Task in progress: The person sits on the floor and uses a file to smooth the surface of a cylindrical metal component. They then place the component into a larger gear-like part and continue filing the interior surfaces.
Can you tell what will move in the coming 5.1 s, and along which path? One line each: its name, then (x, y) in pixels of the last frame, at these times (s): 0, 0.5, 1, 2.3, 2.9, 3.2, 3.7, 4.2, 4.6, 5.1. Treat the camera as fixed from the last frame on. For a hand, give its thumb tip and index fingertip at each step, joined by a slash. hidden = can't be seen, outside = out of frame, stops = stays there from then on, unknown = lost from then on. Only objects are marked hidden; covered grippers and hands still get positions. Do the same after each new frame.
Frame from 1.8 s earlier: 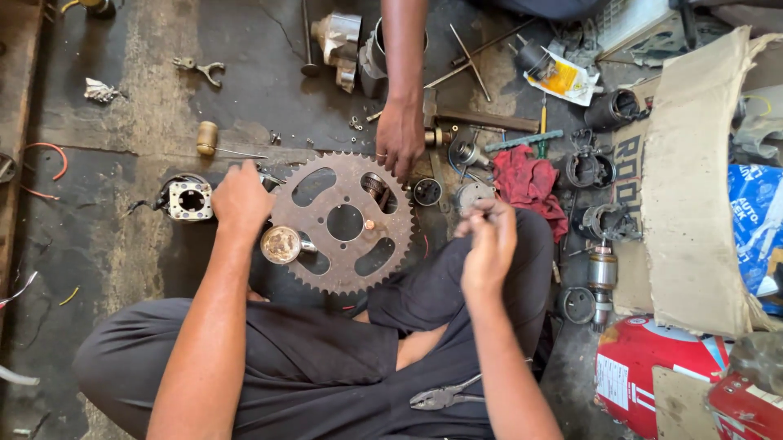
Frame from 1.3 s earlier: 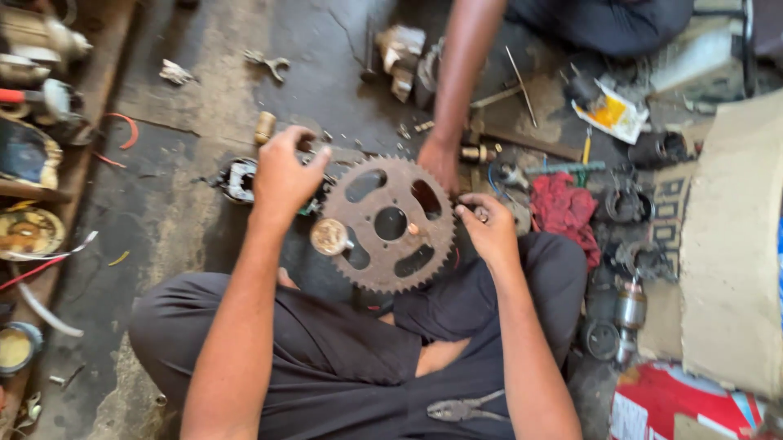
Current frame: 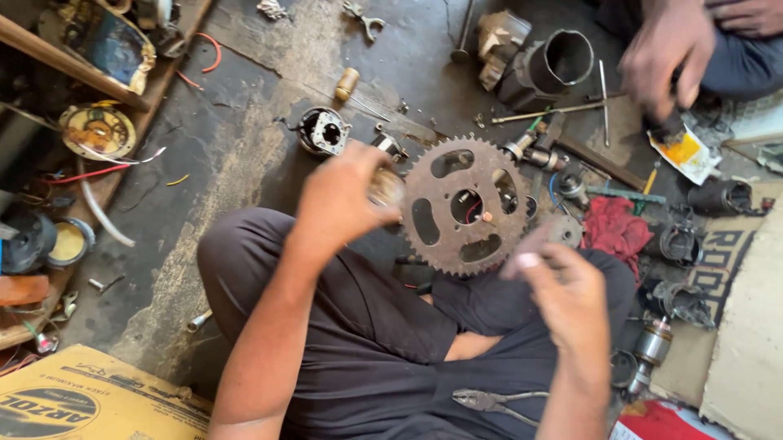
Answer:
small round copper-coloured cap: (384, 188) (373, 197) (364, 204) stops
flat reddish-brown abrasive file strip: (526, 251) (450, 233) (447, 228) (453, 232) (453, 230) (451, 230) (445, 228) (453, 217) stops
left hand: (394, 208)/(383, 166) (438, 218)/(434, 179) (446, 226)/(441, 186) (453, 264)/(454, 204) (451, 261)/(456, 200) (447, 257)/(455, 194) (443, 256)/(449, 196) (443, 250)/(452, 187) (449, 246)/(427, 214) (457, 250)/(461, 233)
right hand: (526, 260)/(524, 252) (443, 251)/(450, 251) (446, 249)/(472, 240) (462, 251)/(462, 236) (457, 252)/(458, 237) (457, 253)/(458, 238) (452, 237)/(452, 223) (456, 242)/(458, 229) (456, 245)/(460, 233) (459, 233)/(461, 221)

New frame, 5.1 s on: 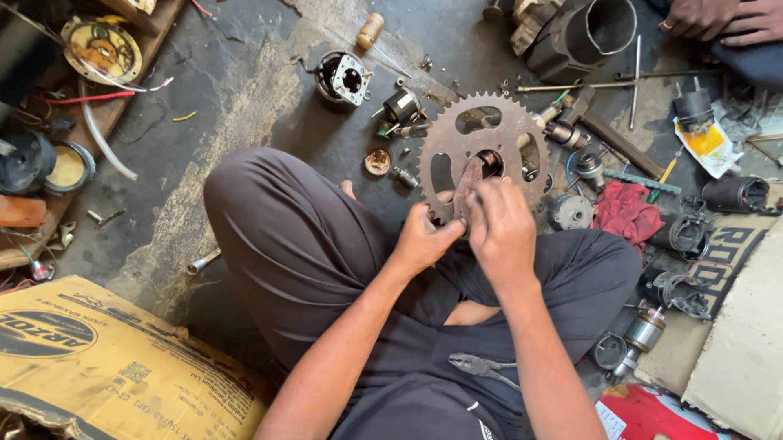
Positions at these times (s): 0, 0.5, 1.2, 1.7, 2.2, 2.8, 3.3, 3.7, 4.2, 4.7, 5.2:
flat reddish-brown abrasive file strip: (467, 187) (471, 190) (471, 190) (471, 191) (461, 194) (449, 188) (446, 188) (448, 190) (453, 188) (451, 192) (446, 191)
small cylindrical metal component: (468, 209) (471, 209) (472, 200) (472, 193) (467, 218) (458, 200) (458, 212) (457, 215) (460, 214) (458, 218) hidden
left hand: (465, 219)/(471, 202) (469, 222)/(474, 210) (472, 224)/(475, 211) (472, 224)/(477, 209) (463, 227)/(465, 216) (450, 222)/(455, 208) stops
right hand: (472, 201)/(476, 187) (475, 216)/(478, 201) (476, 205)/(476, 190) (473, 201)/(472, 188) (466, 220)/(470, 200) (458, 209)/(461, 192) (460, 220)/(463, 201) (462, 224)/(462, 204) (465, 218)/(462, 200) (464, 215)/(464, 199) (462, 204)/(459, 185)

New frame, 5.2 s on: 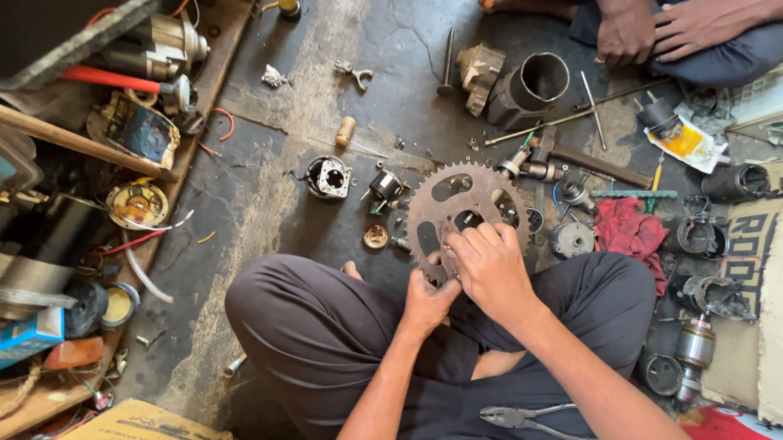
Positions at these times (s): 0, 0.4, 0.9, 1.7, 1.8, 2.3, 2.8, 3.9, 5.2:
right hand: (459, 260)/(451, 243) (461, 262)/(455, 246) (462, 265)/(458, 248) (460, 264)/(454, 248) (460, 259)/(454, 243) (457, 262)/(453, 251) (462, 275)/(458, 261) (459, 263)/(455, 250) (468, 281)/(460, 266)

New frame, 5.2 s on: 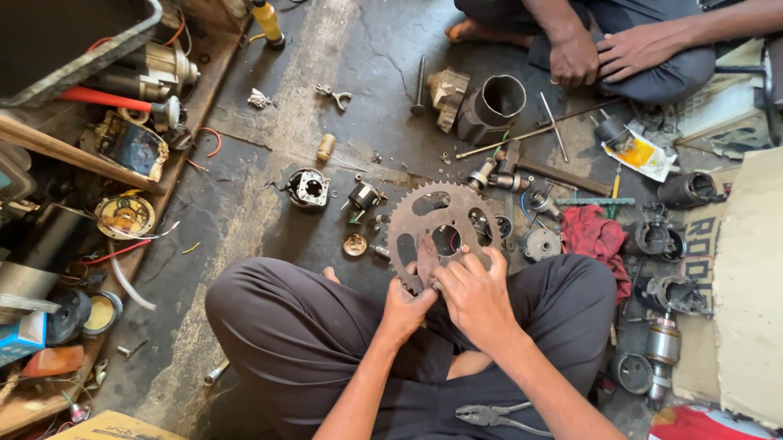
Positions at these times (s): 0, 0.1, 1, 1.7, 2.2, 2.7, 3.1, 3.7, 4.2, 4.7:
left hand: (436, 286)/(435, 272) (435, 288)/(435, 275) (439, 295)/(437, 280) (445, 296)/(440, 284) stops
right hand: (444, 286)/(435, 271) (441, 285)/(436, 271) (438, 278)/(434, 264) (445, 281)/(438, 267) (448, 289)/(440, 275) (446, 290)/(440, 277) (447, 288)/(441, 273) (443, 282)/(435, 269) (443, 269)/(434, 254) (436, 263)/(427, 249)

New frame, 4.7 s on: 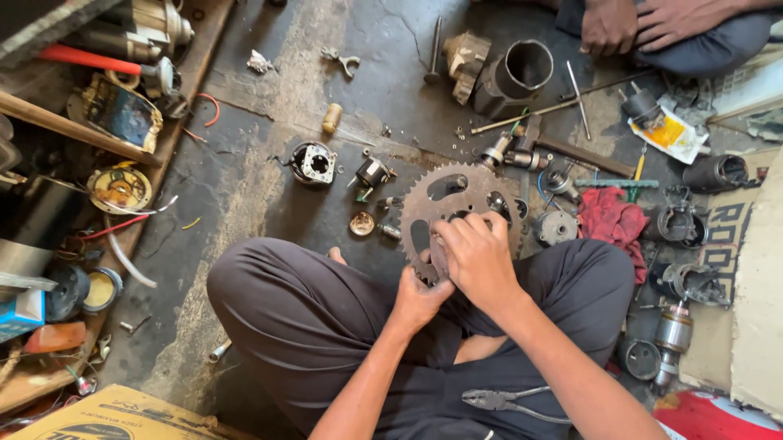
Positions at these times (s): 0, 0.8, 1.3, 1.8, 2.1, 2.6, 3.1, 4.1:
right hand: (446, 244)/(438, 230) (458, 270)/(451, 255) (454, 261)/(445, 244) (450, 254)/(441, 240) (460, 272)/(455, 257) (459, 273)/(453, 258) (457, 271)/(449, 255) (455, 262)/(445, 246)

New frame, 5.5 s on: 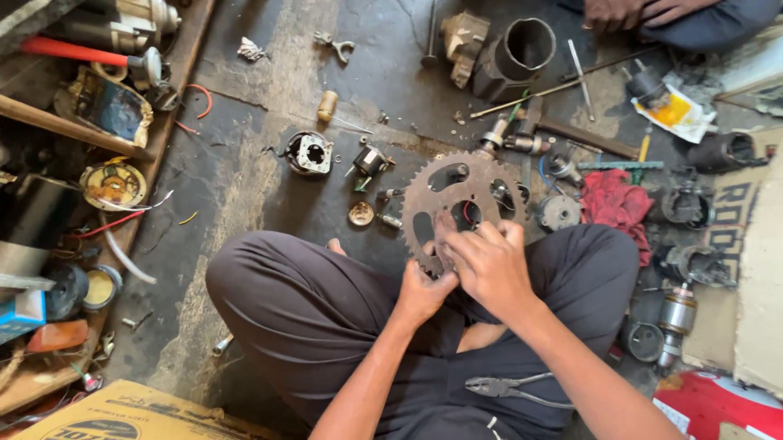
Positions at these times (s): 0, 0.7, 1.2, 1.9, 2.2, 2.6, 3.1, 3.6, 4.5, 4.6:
small cylindrical metal component: hidden (571, 296) (458, 263) (461, 255) hidden hidden hidden hidden hidden hidden
right hand: (452, 255)/(447, 241) (589, 295)/(573, 282) (464, 268)/(465, 253) (468, 262)/(462, 246) (456, 242)/(448, 218) (462, 259)/(455, 242) (464, 261)/(452, 238) (460, 256)/(453, 240) (472, 271)/(462, 253) (467, 270)/(455, 250)

